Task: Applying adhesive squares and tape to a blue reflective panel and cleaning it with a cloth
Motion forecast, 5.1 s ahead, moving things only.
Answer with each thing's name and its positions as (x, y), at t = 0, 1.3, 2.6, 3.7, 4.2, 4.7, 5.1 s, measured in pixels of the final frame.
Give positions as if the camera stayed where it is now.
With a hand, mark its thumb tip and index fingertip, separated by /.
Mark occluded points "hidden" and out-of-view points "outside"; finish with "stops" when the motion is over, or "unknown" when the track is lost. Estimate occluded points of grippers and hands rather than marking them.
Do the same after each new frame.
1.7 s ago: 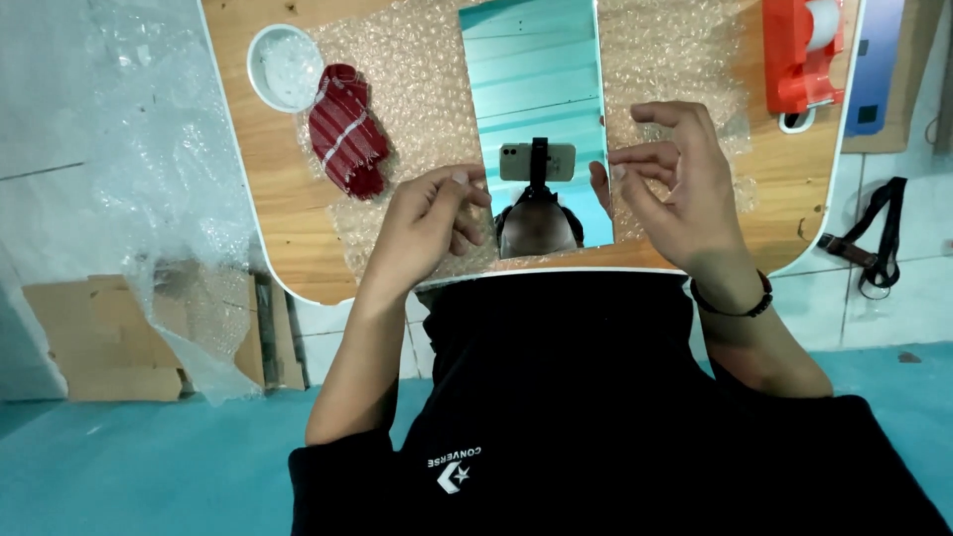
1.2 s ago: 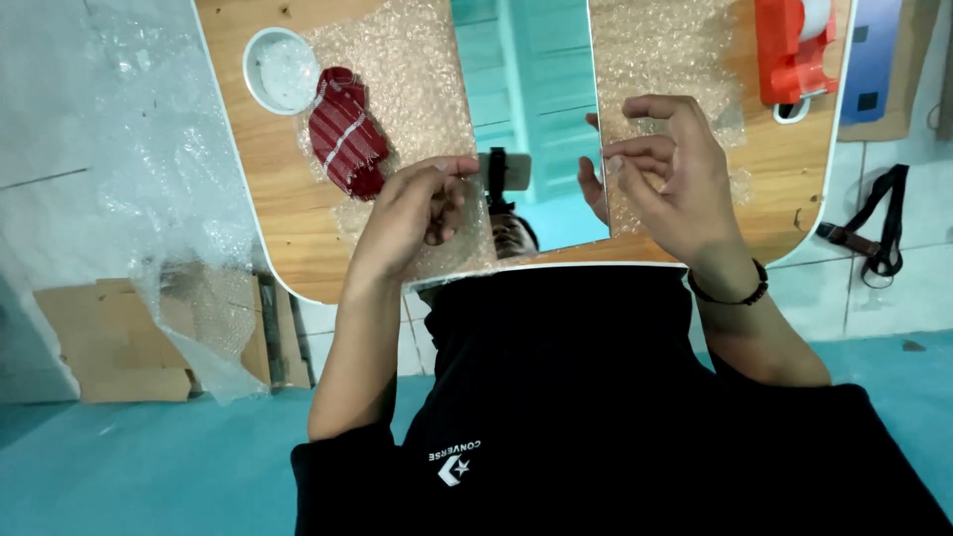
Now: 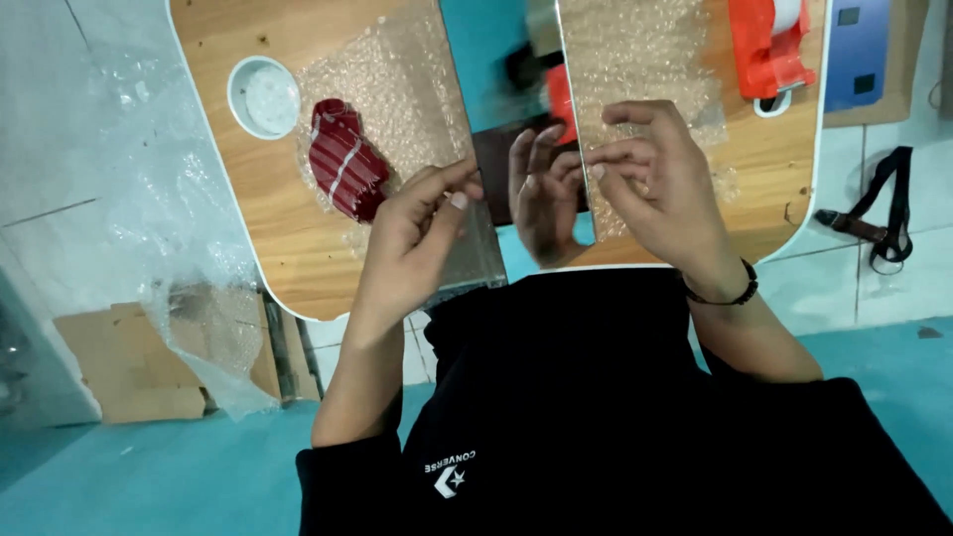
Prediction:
blue-backed mirror panel: (521, 119) (488, 126) (579, 102) (579, 102) (583, 100) (590, 99) (625, 100)
bubble wrap sheet: (432, 127) (432, 127) (432, 127) (432, 127) (432, 127) (482, 108) (499, 129)
left hand: (460, 200)/(478, 157) (437, 164)/(437, 146) (530, 138)/(527, 122) (495, 121)/(517, 111) (506, 127)/(523, 107) (501, 158)/(502, 116) (504, 176)/(477, 91)
right hand: (600, 170)/(609, 119) (594, 176)/(608, 120) (592, 140)/(656, 19) (530, 141)/(602, 9) (505, 134)/(578, 15) (524, 130)/outside (555, 137)/outside

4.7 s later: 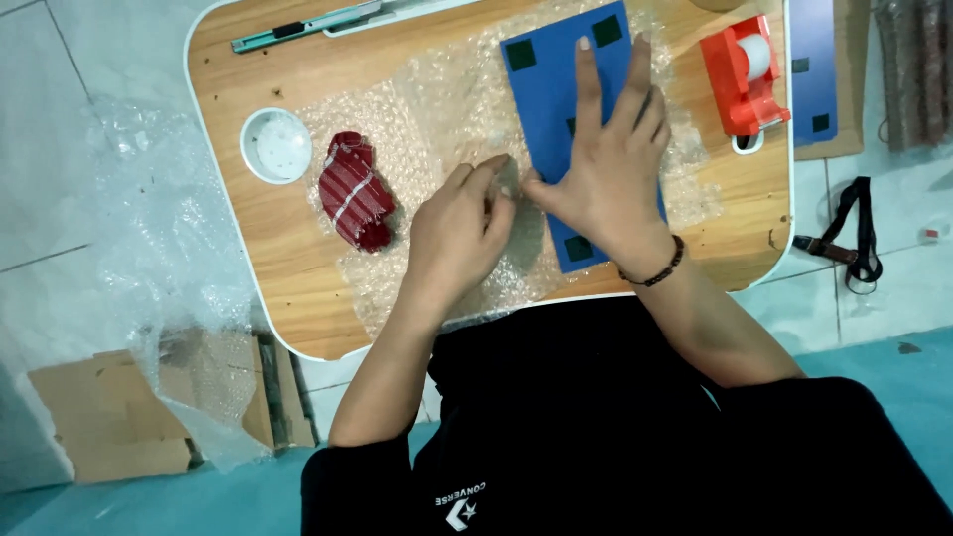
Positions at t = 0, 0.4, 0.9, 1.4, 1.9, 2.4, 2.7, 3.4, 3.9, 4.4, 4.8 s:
blue-backed mirror panel: (584, 138) (618, 139) (652, 127) (593, 134) (589, 135) (588, 135) (582, 136) (562, 139) stops
bubble wrap sheet: (479, 149) (497, 168) (498, 162) (496, 162) (493, 163) (495, 160) (487, 158) (470, 149) (462, 149) stops
left hand: (504, 193)/(502, 156) (505, 210)/(479, 134) (497, 205)/(473, 124) (492, 207)/(474, 130) (490, 207)/(474, 127) (490, 207)/(474, 128) (483, 207)/(469, 129) (459, 194)/(450, 115) (538, 283)/(514, 181) (534, 264)/(513, 205) (532, 267)/(506, 201)
right hand: (522, 168)/(589, 47) (553, 174)/(639, 40) (587, 161)/(690, 25) (538, 171)/(597, 49) (533, 172)/(584, 59) (532, 171)/(580, 62) (528, 173)/(579, 68) (660, 166)/(655, 121) (615, 258)/(619, 194) (613, 260)/(620, 210) (619, 261)/(622, 209)

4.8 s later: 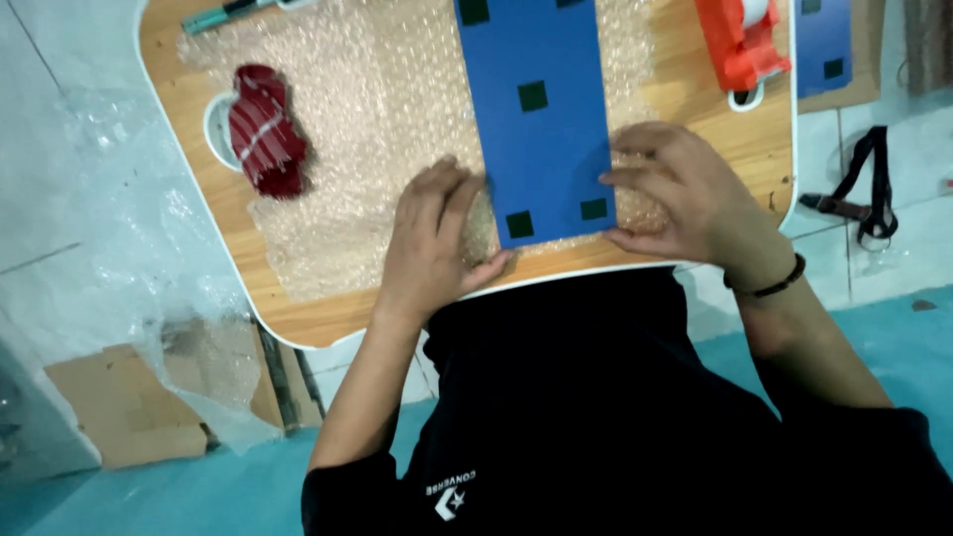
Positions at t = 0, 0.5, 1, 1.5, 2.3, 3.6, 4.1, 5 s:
left hand: (512, 245)/(479, 177) (507, 239)/(482, 178) (506, 248)/(486, 176) (506, 249)/(486, 179) (485, 228)/(474, 187) (512, 245)/(486, 186) (512, 245)/(483, 184) (328, 193)/(298, 153)
right hand: (604, 234)/(605, 179) (625, 193)/(613, 162) (609, 223)/(611, 163) (606, 223)/(609, 160) (671, 163)/(640, 160) (604, 231)/(606, 161) (612, 220)/(610, 160) (678, 158)/(684, 140)

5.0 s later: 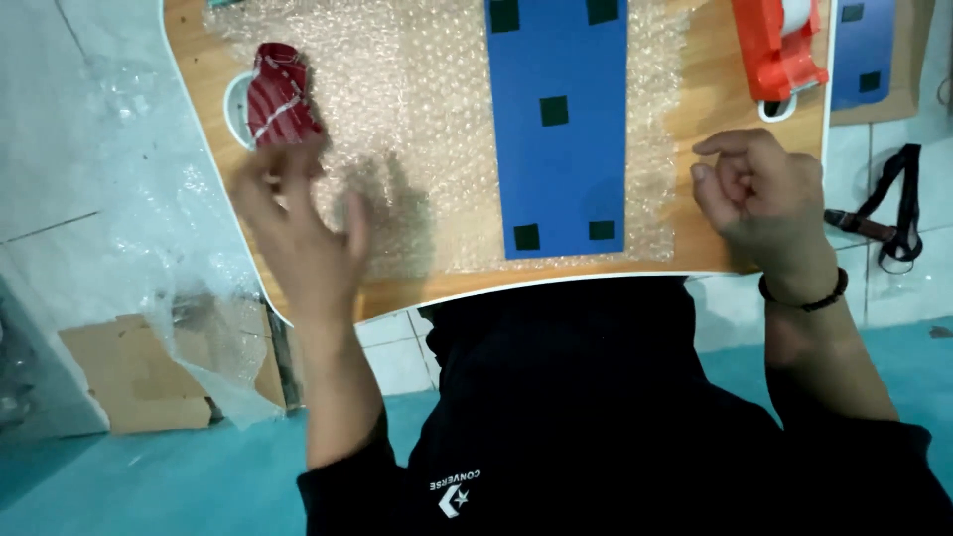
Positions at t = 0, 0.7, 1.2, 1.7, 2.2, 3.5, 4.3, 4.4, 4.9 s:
red striped cloth: (281, 101) (308, 116) (341, 115) (331, 111) (329, 95) (537, 77) (510, 113) (504, 138) (504, 189)
left hand: (344, 180)/(317, 139) (238, 120)/(259, 138) (367, 152)/(304, 93) (317, 121)/(311, 100) (286, 123)/(327, 73) (528, 100)/(538, 65) (507, 161)/(508, 109) (508, 213)/(499, 147) (509, 247)/(504, 175)
right hand: (701, 165)/(709, 148) (682, 157)/(683, 154) stops

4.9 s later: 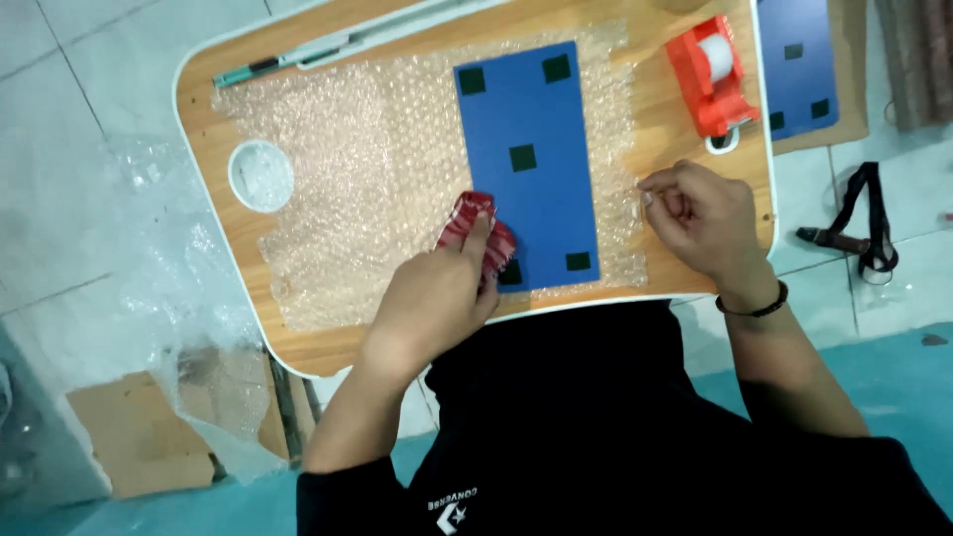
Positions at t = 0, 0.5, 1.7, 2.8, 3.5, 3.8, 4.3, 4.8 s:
red striped cloth: (479, 231) (488, 204) (531, 62) (561, 243) (573, 258) (491, 189) (517, 268) (493, 278)
left hand: (488, 283)/(481, 218) (472, 215)/(480, 184) (531, 108)/(533, 73) (554, 276)/(558, 263) (573, 296)/(570, 282) (481, 211)/(486, 198) (515, 275)/(514, 250) (489, 285)/(479, 267)
right hand: (646, 193)/(644, 191) (645, 192)/(650, 197) (651, 196)/(647, 195) (642, 198)/(642, 194) (588, 124)/(565, 115) (574, 129)/(564, 119) (571, 130)/(565, 116) (555, 154)/(559, 113)

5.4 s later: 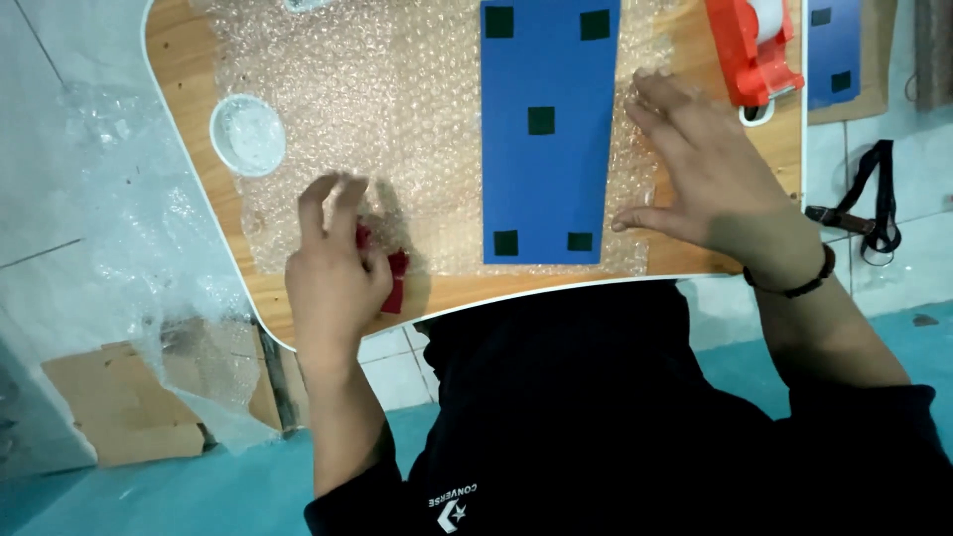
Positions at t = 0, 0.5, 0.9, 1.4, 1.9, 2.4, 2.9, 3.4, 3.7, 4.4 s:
red striped cloth: (384, 271) (404, 292) (484, 183) (528, 234) (517, 216) (520, 178) (555, 243) (522, 192) (550, 230) (534, 166)
bubble wrap sheet: (439, 127) (433, 158) (448, 168) stops
left hand: (362, 254)/(363, 184) (385, 254)/(377, 216) (473, 192)/(471, 132) (547, 265)/(539, 257) (563, 265)/(544, 227) (540, 200)/(518, 177) (565, 268)/(557, 253) (513, 207)/(513, 192) (554, 237)/(542, 210) (540, 199)/(511, 168)
right hand: (615, 227)/(629, 103) (638, 207)/(629, 91) (599, 157)/(588, 98) (583, 131)/(579, 89) (579, 133)/(573, 93) (580, 130)/(576, 93) stops

